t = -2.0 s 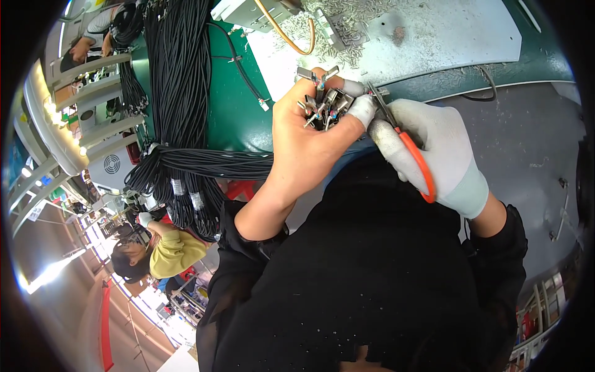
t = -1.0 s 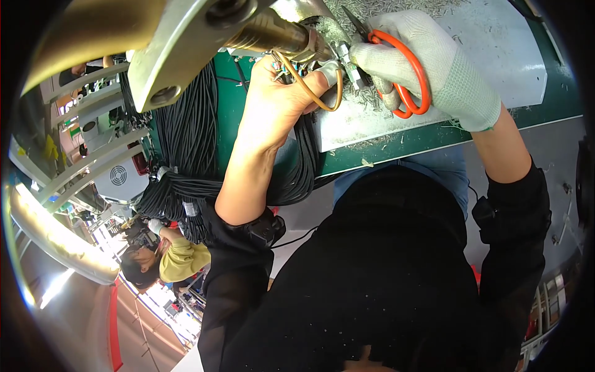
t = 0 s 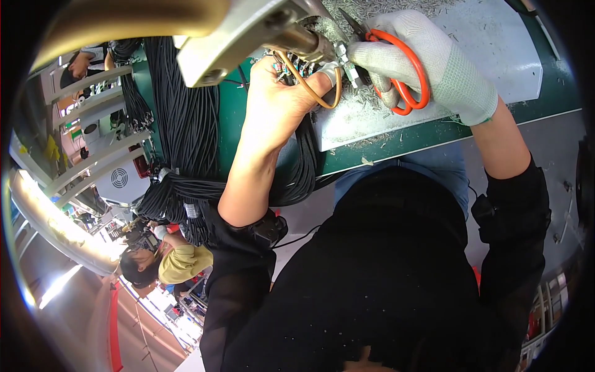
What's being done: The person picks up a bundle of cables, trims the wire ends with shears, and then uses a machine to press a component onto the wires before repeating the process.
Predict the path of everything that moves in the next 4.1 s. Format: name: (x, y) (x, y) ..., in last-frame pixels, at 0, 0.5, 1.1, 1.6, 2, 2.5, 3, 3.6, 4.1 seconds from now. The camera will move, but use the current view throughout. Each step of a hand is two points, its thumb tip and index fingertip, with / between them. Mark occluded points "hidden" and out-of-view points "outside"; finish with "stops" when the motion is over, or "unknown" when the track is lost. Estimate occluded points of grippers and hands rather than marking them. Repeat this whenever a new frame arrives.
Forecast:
orange-handled shears: (383, 41) (449, 157) (462, 225) (411, 248) (413, 241) (421, 221) (390, 60) (382, 41) (382, 43)
bundle of black cables with metal connectors: (293, 69) (313, 168) (344, 218) (345, 221) (339, 219) (326, 179) (296, 78) (296, 71) (293, 70)
left hand: (331, 75)/(328, 61) (351, 178)/(338, 154) (379, 236)/(380, 209) (384, 223)/(377, 205) (380, 217)/(366, 209) (365, 182)/(352, 177) (325, 79)/(316, 79) (328, 71)/(323, 73) (331, 73)/(321, 76)
right hand: (352, 52)/(374, 70) (419, 148)/(427, 142) (433, 235)/(428, 238) (408, 229)/(413, 222) (394, 238)/(397, 222) (400, 212)/(401, 199) (363, 73)/(383, 87) (355, 53)/(377, 70) (359, 60)/(383, 76)

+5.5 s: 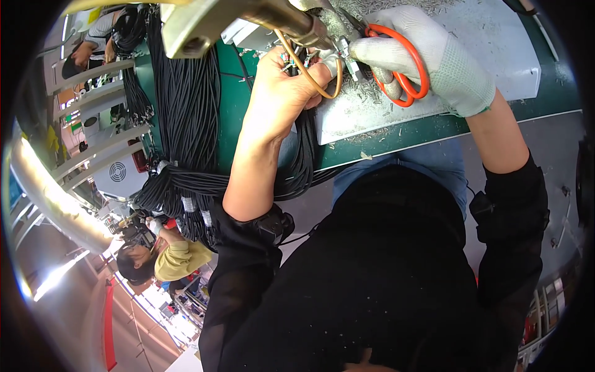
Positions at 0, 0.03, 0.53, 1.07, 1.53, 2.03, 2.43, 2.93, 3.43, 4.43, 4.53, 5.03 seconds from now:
orange-handled shears: (381, 35) (382, 36) (386, 181) (424, 197) (432, 201) (397, 231) (401, 238) (405, 213) (385, 60) (375, 28) (374, 33) (379, 44)
bundle of black cables with metal connectors: (296, 61) (296, 63) (338, 169) (340, 209) (323, 212) (320, 208) (332, 219) (323, 175) (290, 75) (295, 58) (293, 59) (291, 67)
left hand: (330, 65)/(327, 63) (329, 66)/(327, 64) (370, 182)/(348, 154) (364, 218)/(361, 189) (364, 214)/(362, 195) (365, 203)/(354, 193) (372, 210)/(365, 199) (368, 181)/(355, 170) (323, 76)/(321, 74) (330, 56)/(323, 58) (329, 61)/(323, 61) (330, 72)/(316, 65)
right hand: (356, 49)/(377, 72) (356, 52)/(376, 73) (374, 185)/(380, 180) (397, 205)/(397, 203) (401, 198)/(405, 182) (400, 207)/(403, 195) (386, 228)/(388, 215) (378, 208)/(383, 202) (359, 66)/(382, 81) (350, 44)/(373, 67) (348, 49)/(374, 72) (348, 60)/(375, 83)

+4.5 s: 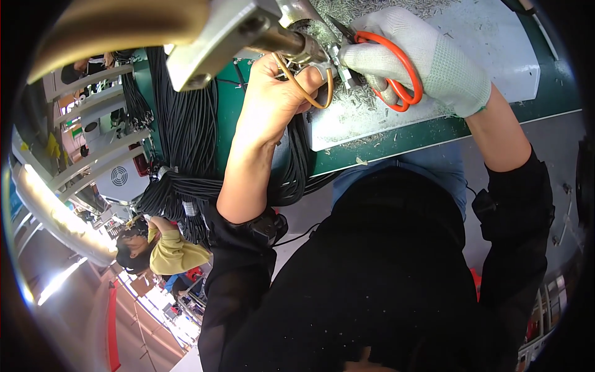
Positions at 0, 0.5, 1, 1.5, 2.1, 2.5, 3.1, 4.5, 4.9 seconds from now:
orange-handled shears: (372, 40) (376, 52) (373, 46) (375, 41) (457, 163) (401, 234) (353, 199) (426, 212) (376, 225)
bundle of black cables with metal connectors: (290, 67) (288, 76) (290, 70) (291, 66) (223, 151) (251, 179) (292, 224) (310, 212) (295, 203)
left hand: (326, 69)/(320, 68) (327, 81)/(313, 73) (330, 76)/(322, 62) (328, 73)/(321, 62) (236, 125)/(250, 117) (272, 173)/(295, 164) (332, 236)/(319, 209) (358, 229)/(357, 209) (345, 201)/(330, 186)
right hand: (345, 58)/(372, 80) (344, 70)/(372, 92) (349, 63)/(366, 83) (363, 88)/(357, 80) (436, 158)/(432, 159) (398, 218)/(403, 210) (348, 196)/(351, 189) (394, 223)/(395, 218) (374, 207)/(374, 194)

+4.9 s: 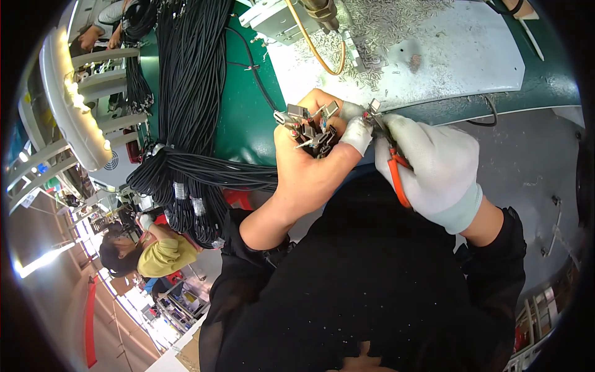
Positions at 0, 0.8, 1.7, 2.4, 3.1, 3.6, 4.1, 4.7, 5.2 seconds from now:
orange-handled shears: (394, 158) (407, 157) (382, 10) (383, 8) (384, 12) (384, 11) (413, 68) (418, 175) (414, 193)
bundle of black cables with metal connectors: (314, 132) (323, 113) (305, 26) (308, 30) (306, 30) (308, 34) (299, 64) (322, 133) (320, 148)
left hand: (364, 133)/(351, 115) (371, 125)/(363, 119) (345, 34)/(338, 30) (349, 37)/(341, 27) (348, 40)/(338, 35) (346, 39)/(336, 33) (340, 79)/(337, 72) (353, 156)/(352, 140) (351, 173)/(351, 155)
right hand: (391, 141)/(392, 125) (385, 148)/(388, 143) (360, 19)/(385, 38) (362, 14)/(377, 36) (364, 19)/(383, 43) (365, 17)/(383, 40) (394, 72)/(406, 90) (397, 186)/(417, 196) (394, 205)/(401, 217)

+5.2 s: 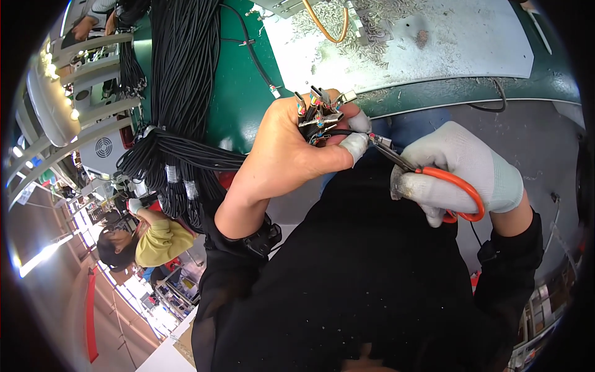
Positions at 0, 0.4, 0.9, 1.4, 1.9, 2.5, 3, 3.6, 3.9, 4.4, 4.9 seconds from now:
orange-handled shears: (428, 172) (438, 177) (432, 150) (348, 143) (442, 98) (450, 140) (437, 143) (415, 134) (426, 128) outside outside
bundle of black cables with metal connectors: (318, 119) (321, 119) (230, 87) (274, 98) (314, 100) (347, 90) (377, 138) (331, 85) (307, 77) (299, 0) outside
left hand: (354, 148)/(355, 127) (358, 148)/(357, 125) (268, 68)/(294, 71) (295, 78)/(325, 90) (366, 101)/(368, 105) (402, 100)/(400, 84) (398, 111)/(399, 88) (387, 98)/(377, 80) (352, 81)/(347, 73) (338, 5)/(335, 5) outside
right hand: (406, 186)/(412, 200) (407, 183)/(416, 194) (411, 139)/(424, 126) (323, 141)/(337, 107) (409, 98)/(410, 115) (433, 129)/(436, 105) (414, 134)/(415, 117) (409, 114)/(408, 101) (408, 108)/(408, 110) outside/(385, 13) outside

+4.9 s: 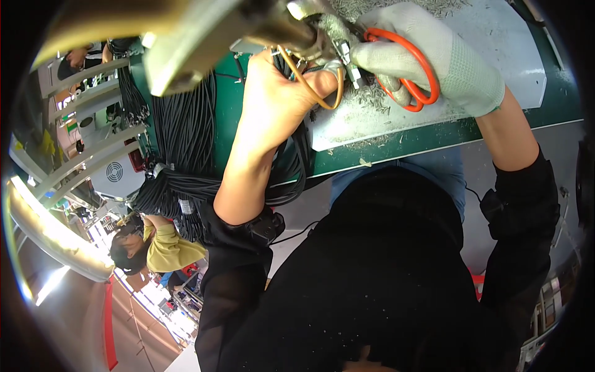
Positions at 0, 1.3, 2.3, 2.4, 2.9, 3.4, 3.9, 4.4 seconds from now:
orange-handled shears: (383, 39) (358, 216) (427, 261) (426, 261) (382, 236) (426, 167) (386, 49) (383, 45)
bundle of black cables with metal connectors: (286, 63) (283, 192) (354, 246) (350, 248) (307, 211) (278, 129) (290, 70) (295, 80)
left hand: (342, 73)/(331, 61) (298, 187)/(335, 193) (402, 239)/(397, 227) (397, 236)/(394, 229) (354, 214)/(346, 198) (323, 133)/(323, 133) (331, 76)/(325, 72) (339, 82)/(329, 68)
right hand: (353, 53)/(379, 70) (349, 217)/(358, 200) (428, 246)/(435, 237) (415, 252)/(421, 240) (380, 220)/(385, 209) (400, 170)/(402, 175) (357, 61)/(389, 87) (353, 56)/(372, 75)

